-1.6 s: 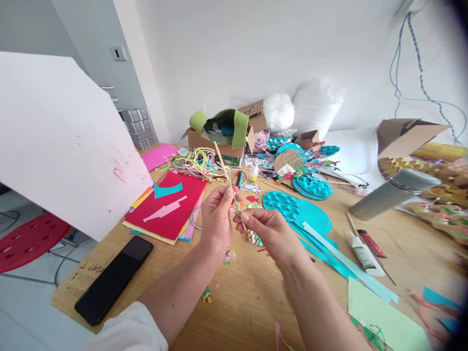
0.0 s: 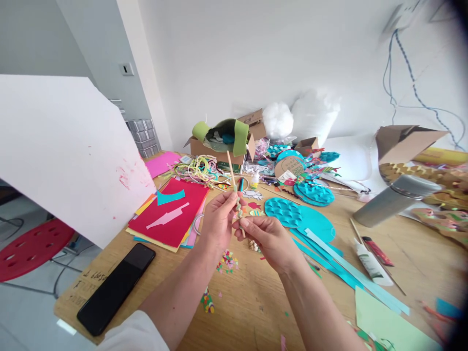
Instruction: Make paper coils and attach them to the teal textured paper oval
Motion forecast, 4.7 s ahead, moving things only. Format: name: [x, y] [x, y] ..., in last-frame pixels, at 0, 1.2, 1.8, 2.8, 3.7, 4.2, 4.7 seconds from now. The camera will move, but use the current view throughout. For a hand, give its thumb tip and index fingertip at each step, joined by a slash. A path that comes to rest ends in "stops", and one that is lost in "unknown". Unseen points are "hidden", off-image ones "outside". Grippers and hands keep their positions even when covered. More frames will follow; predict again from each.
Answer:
thin wooden stick: [235, 187] [290, 207] [322, 235] hidden hidden hidden hidden
light green paper coil: [239, 210] [277, 226] [261, 232] [270, 217] [274, 214] [275, 214] [278, 212]
left hand: [240, 192]/[242, 196] [276, 226]/[274, 240] [272, 222]/[273, 225] [272, 218]/[264, 207] [276, 221]/[265, 215] stops
right hand: [240, 220]/[238, 235] [285, 204]/[279, 215] [320, 219]/[323, 229] [279, 209]/[277, 211] [279, 205]/[280, 215] [283, 205]/[281, 215] [289, 201]/[284, 210]

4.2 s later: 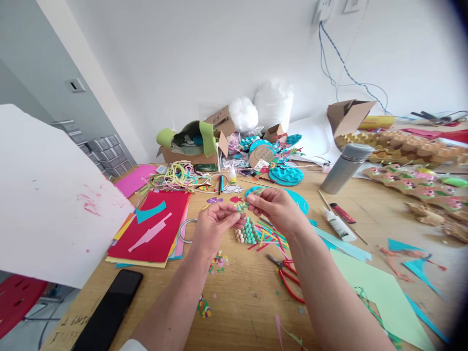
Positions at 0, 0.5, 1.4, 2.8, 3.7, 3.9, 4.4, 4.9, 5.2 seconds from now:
light green paper coil: [243, 207] [245, 204] [246, 203] [247, 218] [257, 229] [257, 229] [238, 201] stops
left hand: [244, 213]/[237, 210] [245, 213]/[237, 210] [244, 212]/[236, 209] [234, 206]/[230, 200] [234, 207]/[233, 203] [233, 206]/[233, 202] [242, 216]/[234, 202] [238, 216]/[235, 208] [237, 214]/[237, 212]
right hand: [246, 196]/[250, 205] [250, 191]/[251, 200] [253, 188]/[246, 196] [248, 215]/[249, 219] [259, 230]/[261, 231] [258, 228]/[261, 229] [235, 199]/[240, 201] [234, 201]/[240, 207] [236, 197]/[245, 205]

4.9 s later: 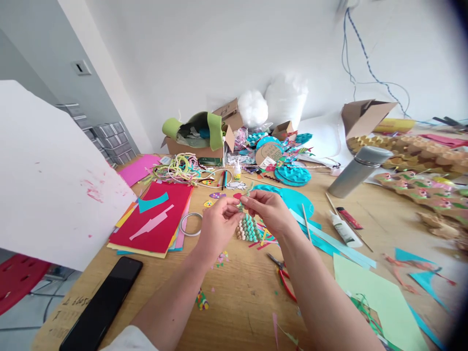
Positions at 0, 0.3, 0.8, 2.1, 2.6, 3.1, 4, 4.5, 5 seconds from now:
light green paper coil: [244, 198] [247, 197] [250, 197] [248, 192] [253, 194] [251, 190] [252, 190] [320, 164] [357, 295]
left hand: [243, 213]/[241, 205] [242, 211]/[242, 209] [240, 208]/[242, 209] [237, 201]/[234, 201] [239, 203]/[236, 203] [242, 203]/[236, 201] [244, 206]/[238, 204] [243, 229]/[235, 213] outside/[153, 345]
right hand: [241, 198]/[245, 204] [243, 194]/[251, 202] [249, 190]/[253, 198] [255, 185]/[251, 192] [259, 184]/[259, 194] [251, 188]/[250, 194] [249, 190]/[247, 196] [302, 167]/[303, 178] unknown

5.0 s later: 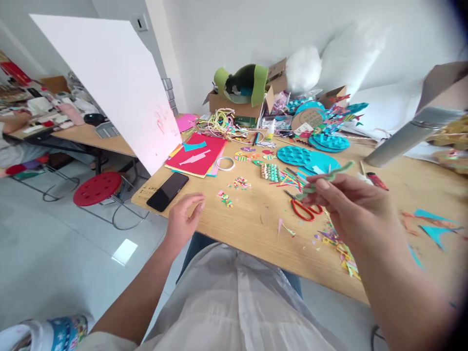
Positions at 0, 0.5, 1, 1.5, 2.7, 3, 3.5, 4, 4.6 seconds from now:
light green paper coil: [351, 146] [348, 227] [339, 226] [375, 146] [334, 121] [329, 129] [303, 233] [304, 217] [289, 208]
teal textured paper oval: [294, 156] [294, 156] [294, 156] [294, 156] [297, 127] [281, 137] [255, 227] [265, 211] [265, 209]
left hand: [204, 203]/[206, 198] [231, 226]/[235, 208] [248, 202]/[248, 196] [290, 146]/[288, 150] [278, 112]/[280, 118] [263, 121]/[263, 123] [227, 207]/[232, 205] [245, 199]/[245, 197] [272, 214]/[272, 213]

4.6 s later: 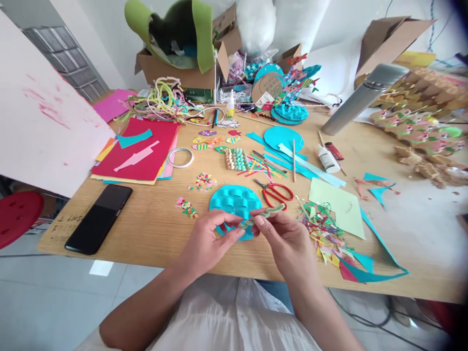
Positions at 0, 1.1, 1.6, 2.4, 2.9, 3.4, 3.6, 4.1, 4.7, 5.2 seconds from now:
light green paper coil: [261, 215] [253, 222] [252, 223] [265, 232] [260, 233] [258, 235] [257, 236] [255, 233] [254, 232] [259, 229]
left hand: [242, 228]/[242, 224] [242, 233]/[242, 238] [245, 237]/[247, 241] [233, 237]/[237, 236] [241, 252]/[244, 241] [240, 254]/[244, 239] [240, 254]/[244, 240] [241, 252]/[243, 239] stops
right hand: [254, 218]/[250, 216] [242, 232]/[252, 245] [248, 237]/[249, 243] [258, 238]/[258, 244] [253, 237]/[254, 245] [253, 238]/[253, 246] [254, 239]/[253, 245] [252, 237]/[252, 242] stops

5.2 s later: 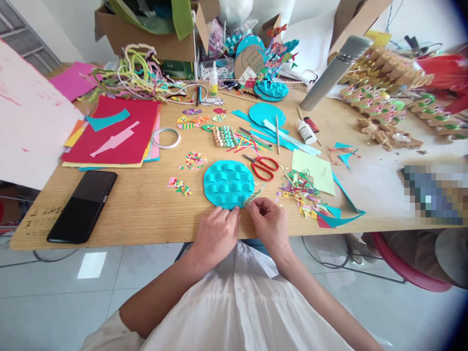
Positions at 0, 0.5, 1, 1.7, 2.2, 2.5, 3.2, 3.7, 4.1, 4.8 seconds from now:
left hand: [237, 217]/[239, 211] [238, 211]/[239, 211] [243, 204]/[240, 208] stops
right hand: [249, 202]/[247, 208] [248, 203]/[244, 208] [249, 202]/[244, 208] [253, 203]/[246, 206] [255, 199]/[244, 198] [254, 200]/[245, 197] [249, 201]/[245, 205] [251, 203]/[247, 204] [248, 204]/[242, 206] [249, 204]/[244, 210]

